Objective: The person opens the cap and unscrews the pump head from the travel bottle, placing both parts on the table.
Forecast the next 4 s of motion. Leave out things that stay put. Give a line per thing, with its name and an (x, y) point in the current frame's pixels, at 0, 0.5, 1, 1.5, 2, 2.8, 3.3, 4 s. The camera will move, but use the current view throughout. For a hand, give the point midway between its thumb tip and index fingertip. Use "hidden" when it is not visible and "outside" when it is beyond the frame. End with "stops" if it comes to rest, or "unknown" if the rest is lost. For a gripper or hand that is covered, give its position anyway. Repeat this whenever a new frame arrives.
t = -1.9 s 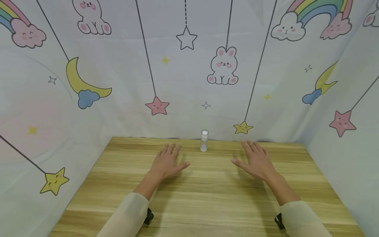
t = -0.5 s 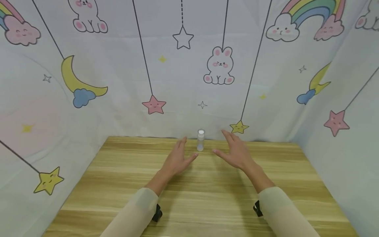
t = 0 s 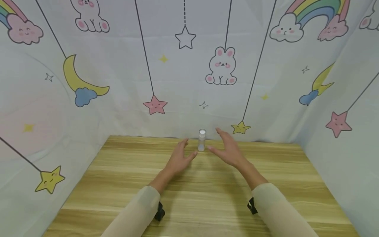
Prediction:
small travel bottle with white pump head: (202, 142) (202, 142) (202, 142) (202, 142) (202, 143) (202, 142) (202, 144) (202, 150)
left hand: (189, 144) (195, 143) (195, 139) (196, 139) (196, 139) (196, 137) (196, 139) (195, 144)
right hand: (209, 137) (204, 134) (205, 131) (204, 134) (202, 136) (201, 137) (202, 139) (201, 144)

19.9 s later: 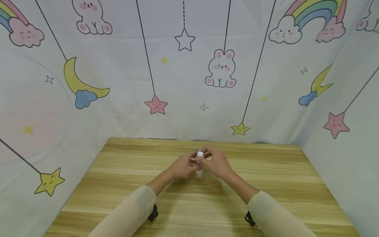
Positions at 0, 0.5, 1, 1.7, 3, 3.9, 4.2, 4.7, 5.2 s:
clear plastic cap: (201, 153) (200, 152) (201, 152) (200, 152) (201, 149) (201, 145) (202, 144) (203, 143) (206, 142)
right hand: (194, 154) (193, 153) (193, 153) (194, 151) (195, 150) (195, 146) (196, 144) (197, 144) (199, 143)

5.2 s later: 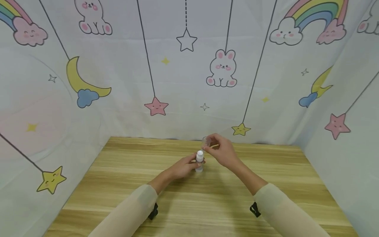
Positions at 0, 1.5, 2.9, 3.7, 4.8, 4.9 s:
clear plastic cap: (207, 142) (211, 144) (215, 151) (215, 153) (216, 157) (216, 158)
right hand: (200, 143) (206, 143) (209, 150) (210, 152) (210, 157) (210, 158)

